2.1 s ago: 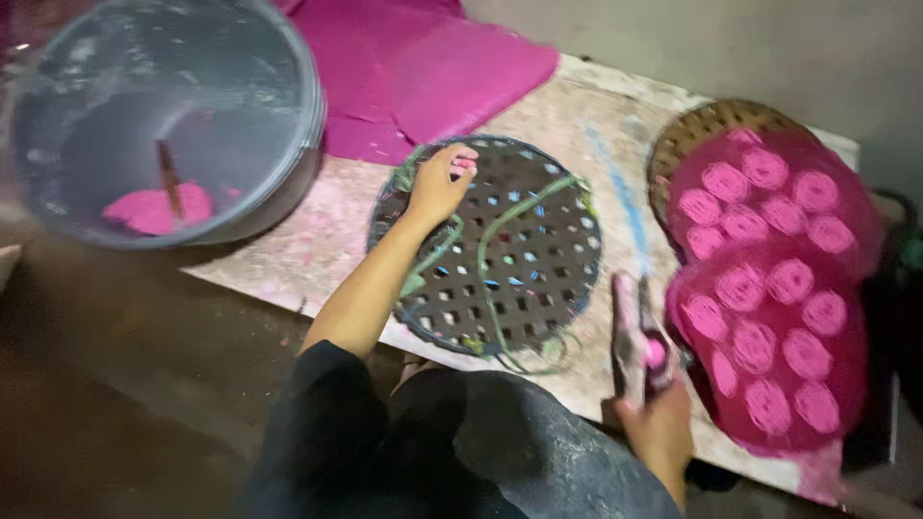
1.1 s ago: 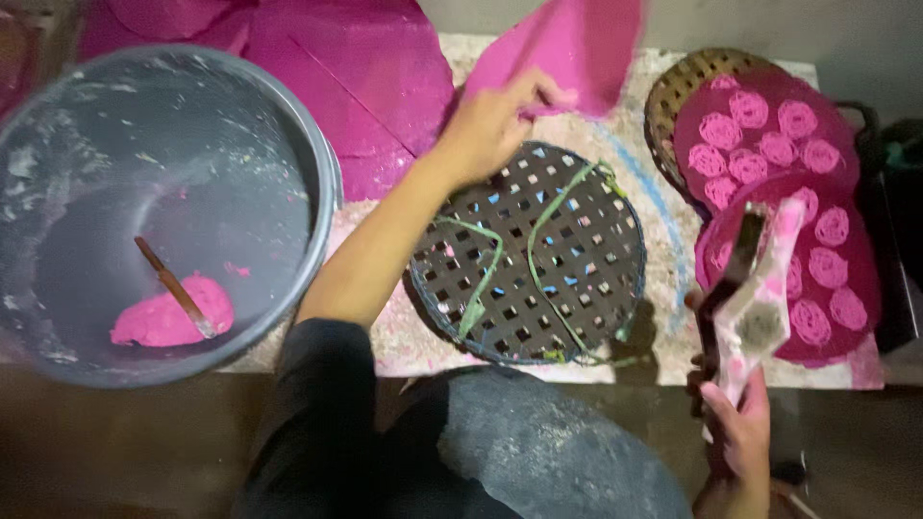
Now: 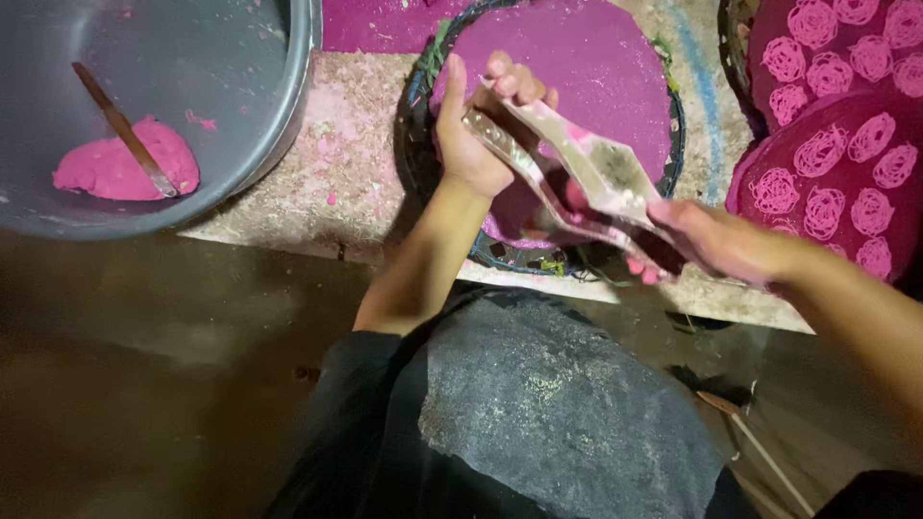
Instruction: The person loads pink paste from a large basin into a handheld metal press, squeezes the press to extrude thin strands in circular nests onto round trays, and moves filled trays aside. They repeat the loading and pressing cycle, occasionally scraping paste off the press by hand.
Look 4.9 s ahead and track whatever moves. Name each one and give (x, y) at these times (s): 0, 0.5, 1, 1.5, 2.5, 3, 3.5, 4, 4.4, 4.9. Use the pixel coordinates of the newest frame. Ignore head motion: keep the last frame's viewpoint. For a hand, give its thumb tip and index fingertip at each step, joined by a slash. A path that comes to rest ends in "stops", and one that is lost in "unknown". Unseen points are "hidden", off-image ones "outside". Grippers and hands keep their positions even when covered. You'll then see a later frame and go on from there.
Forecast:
handheld metal dough press: (594, 187) (575, 170) (575, 150) (567, 140) (521, 92) (517, 76) (514, 64) (390, 174) (389, 344) (209, 186)
left hand: (439, 60)/(488, 81) (427, 65)/(461, 93) (421, 48)/(461, 78) (488, 156)/(495, 145) (351, 18)/(401, 48) outside/(396, 27) (435, 74)/(464, 76) (417, 233)/(456, 193) (378, 280)/(413, 264) (97, 216)/(129, 197)
right hand: (650, 199)/(623, 246) (612, 189)/(621, 226) (614, 175)/(620, 204) (608, 170)/(601, 185) (558, 110)/(571, 132) (558, 95)/(584, 118) (562, 91)/(571, 116) (477, 233)/(504, 135) (477, 380)/(493, 329) (436, 168)/(435, 140)

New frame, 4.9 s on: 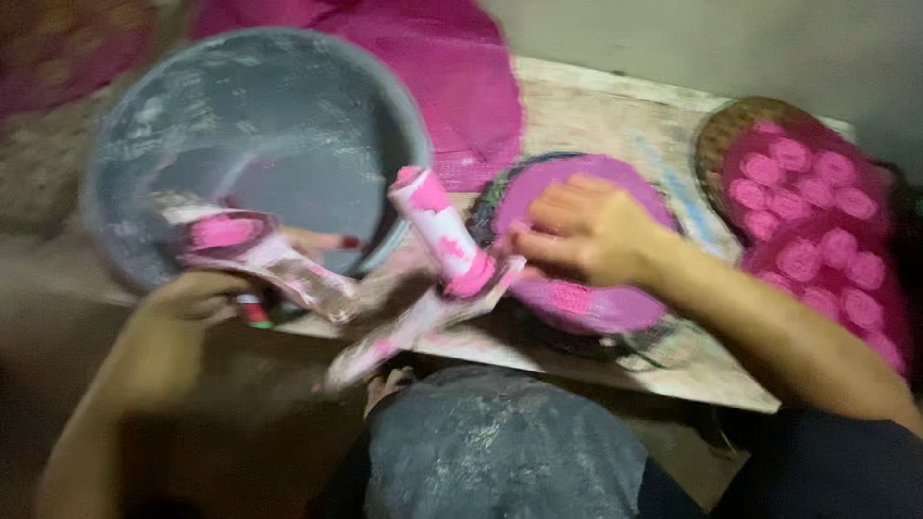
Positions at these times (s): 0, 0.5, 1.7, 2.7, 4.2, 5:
handheld metal dough press: (346, 274) (241, 200) (173, 209) (237, 202) (220, 168) (220, 174)
wooden-handled spatula knife: hidden hidden (355, 251) (325, 202) (228, 149) (196, 153)
left hand: (240, 301)/(265, 288) (243, 263)/(254, 252) (209, 232)/(177, 217) (244, 237)/(208, 163) (228, 193)/(207, 152) (224, 204)/(201, 147)
right hand: (525, 257)/(526, 237) (252, 191)/(215, 130) (372, 261)/(364, 251) (341, 196)/(346, 206) (306, 147)/(301, 141) (268, 165)/(267, 160)

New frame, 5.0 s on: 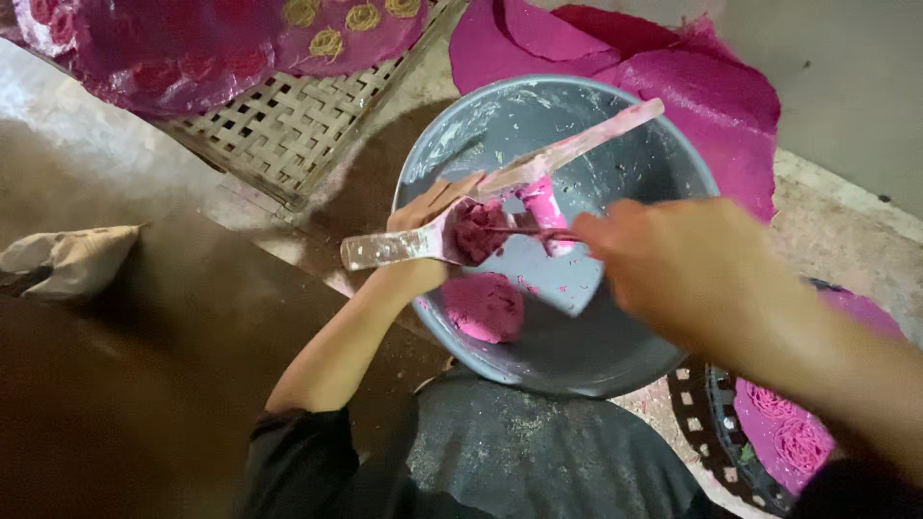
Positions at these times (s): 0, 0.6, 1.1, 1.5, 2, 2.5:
handheld metal dough press: (487, 213) (481, 210) (481, 222) (448, 193) (480, 178) (476, 199)
wooden-handled spatula knife: (548, 232) (542, 232) (530, 234) (544, 215) (533, 240) (541, 356)
left hand: (478, 242)/(482, 183) (469, 238)/(470, 185) (463, 249)/(472, 180) (465, 215)/(459, 177) (480, 211)/(469, 158) (481, 261)/(489, 243)
right hand: (600, 258)/(589, 245) (616, 256)/(590, 241) (594, 260)/(581, 246) (578, 262)/(561, 225) (539, 265)/(531, 236) (543, 297)/(537, 246)

